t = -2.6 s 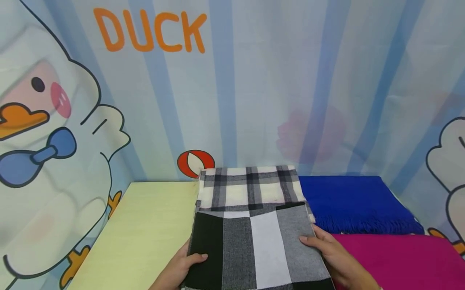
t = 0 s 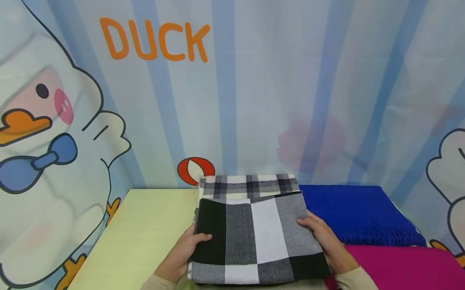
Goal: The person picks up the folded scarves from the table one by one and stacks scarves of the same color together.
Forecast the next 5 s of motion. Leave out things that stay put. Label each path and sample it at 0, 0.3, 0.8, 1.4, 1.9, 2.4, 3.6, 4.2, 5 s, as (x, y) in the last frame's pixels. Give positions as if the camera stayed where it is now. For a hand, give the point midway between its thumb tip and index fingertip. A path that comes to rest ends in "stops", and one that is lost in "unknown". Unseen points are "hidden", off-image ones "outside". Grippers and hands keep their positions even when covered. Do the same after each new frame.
black, grey and white large-check scarf: (255, 238) (255, 236) (255, 229) (254, 224) (252, 218) (252, 214) (252, 206) (251, 202) (251, 198)
left hand: (213, 218) (213, 214) (213, 208) (214, 203) (214, 200) (214, 196) (213, 190) (214, 187) (212, 183)
right hand: (292, 207) (292, 204) (291, 201) (289, 195) (287, 190) (286, 187) (284, 180) (284, 178) (283, 175)

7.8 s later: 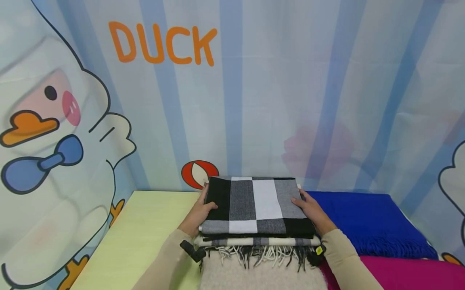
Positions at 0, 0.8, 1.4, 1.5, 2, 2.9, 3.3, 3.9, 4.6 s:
left hand: (214, 190) (213, 190) (215, 191) (215, 192) (213, 195) (207, 203) (204, 210) (200, 219) (199, 227)
right hand: (289, 189) (289, 189) (286, 187) (286, 189) (288, 190) (296, 206) (303, 217) (307, 224) (316, 234)

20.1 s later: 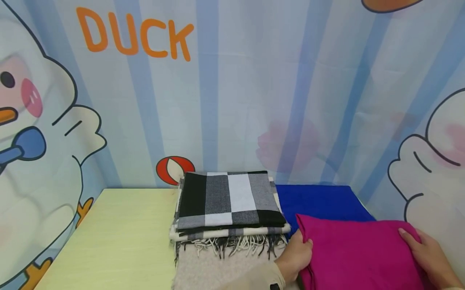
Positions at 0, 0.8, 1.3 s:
folded magenta scarf: (363, 257) (358, 251) (357, 248)
left hand: (307, 228) (302, 221) (301, 219)
right hand: (388, 223) (386, 214) (384, 212)

